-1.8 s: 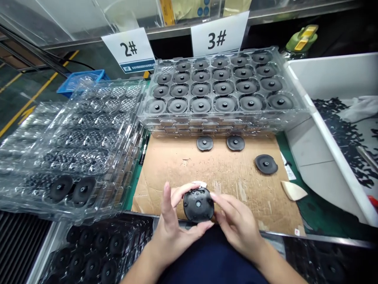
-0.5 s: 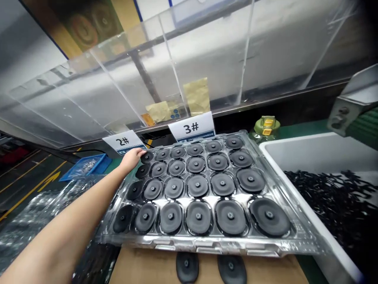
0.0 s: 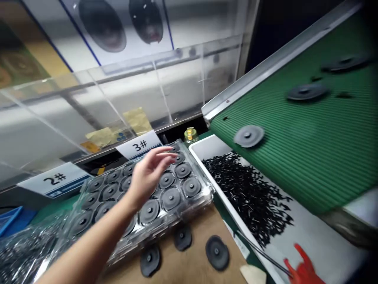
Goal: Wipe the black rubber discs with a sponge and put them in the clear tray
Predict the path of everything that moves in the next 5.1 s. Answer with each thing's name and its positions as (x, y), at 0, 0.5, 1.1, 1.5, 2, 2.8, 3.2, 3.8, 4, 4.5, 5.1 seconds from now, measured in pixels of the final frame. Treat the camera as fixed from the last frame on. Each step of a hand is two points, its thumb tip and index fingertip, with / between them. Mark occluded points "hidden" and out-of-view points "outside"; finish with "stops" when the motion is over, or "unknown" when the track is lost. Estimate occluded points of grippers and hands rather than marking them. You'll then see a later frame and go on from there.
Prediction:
black rubber disc: (249, 136) (250, 136) outside outside outside outside outside outside outside hidden hidden
red air blow gun: (302, 270) (302, 270) (311, 281) (317, 258) (259, 215) (260, 210) (255, 212) (230, 182) (225, 183) (232, 187) (233, 192)
black rubber disc: (173, 148) (173, 148) (173, 148) (173, 148) (173, 148) (173, 148) (173, 148) (173, 148) (173, 148) (176, 152) (177, 156)
left hand: (170, 158)/(171, 147) (265, 136)/(240, 121) outside outside (206, 221)/(195, 192) (201, 209)/(194, 180) (201, 211)/(192, 181) (191, 212)/(180, 186) (192, 214)/(181, 187) (179, 163)/(179, 153) (178, 157)/(178, 154)

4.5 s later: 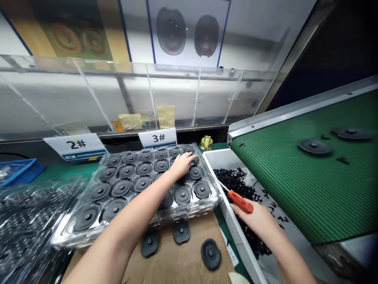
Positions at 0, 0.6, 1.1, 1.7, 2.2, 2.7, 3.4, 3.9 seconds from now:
red air blow gun: (240, 201) (239, 206) (215, 170) (212, 164) (212, 172) (210, 179) (210, 191) (181, 184)
left hand: (194, 166)/(196, 158) (193, 161)/(192, 158) (193, 159)/(192, 156) (191, 156)/(191, 150) (182, 165)/(185, 157) (178, 173)/(180, 163) (171, 178)/(174, 167) (149, 182)/(150, 169)
right hand: (233, 205)/(233, 206) (233, 207)/(234, 213) (216, 175)/(220, 180) (213, 170)/(215, 169) (214, 179)/(217, 180) (212, 186)/(216, 188) (209, 197)/(214, 203) (182, 190)/(187, 196)

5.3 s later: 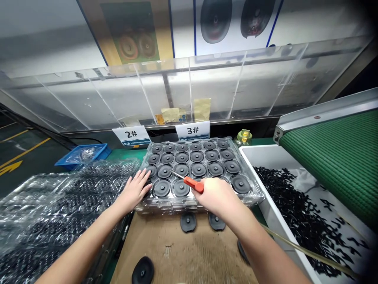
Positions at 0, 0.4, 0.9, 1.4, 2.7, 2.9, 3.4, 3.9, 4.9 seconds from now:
red air blow gun: (194, 185) (197, 182) (198, 184) (198, 194) (219, 181) (223, 182) (229, 190) (227, 196) (182, 214)
right hand: (196, 189)/(201, 196) (199, 187)/(204, 193) (200, 188)/(205, 196) (202, 200)/(207, 205) (218, 186)/(225, 196) (221, 188)/(228, 196) (228, 197)/(235, 203) (224, 203)/(232, 210) (189, 221)/(193, 228)

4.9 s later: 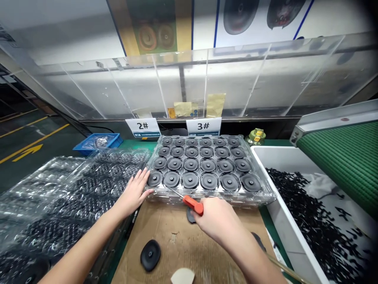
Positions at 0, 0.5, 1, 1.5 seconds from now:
red air blow gun: (193, 204) (200, 206) (257, 220) (289, 217)
left hand: (151, 188)/(150, 173) (152, 191)/(150, 173) (168, 196)/(169, 175) (206, 191)/(205, 173)
right hand: (199, 211)/(203, 218) (203, 211)/(208, 219) (250, 222)/(257, 235) (281, 219)/(286, 235)

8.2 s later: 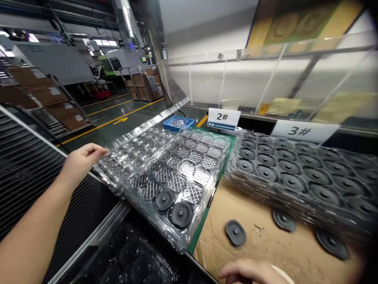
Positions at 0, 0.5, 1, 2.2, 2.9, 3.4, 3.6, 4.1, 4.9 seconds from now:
clear plastic tray: (139, 140) (226, 148) (305, 155) (295, 166) (318, 170) stops
black rubber disc: hidden hidden hidden hidden hidden outside hidden hidden (307, 265)
black rubber disc: hidden hidden hidden hidden outside (331, 278) stops

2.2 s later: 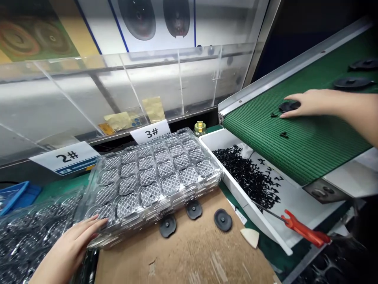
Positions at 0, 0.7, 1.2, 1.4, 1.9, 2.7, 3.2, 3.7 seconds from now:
black rubber disc: hidden (222, 260) (198, 249) stops

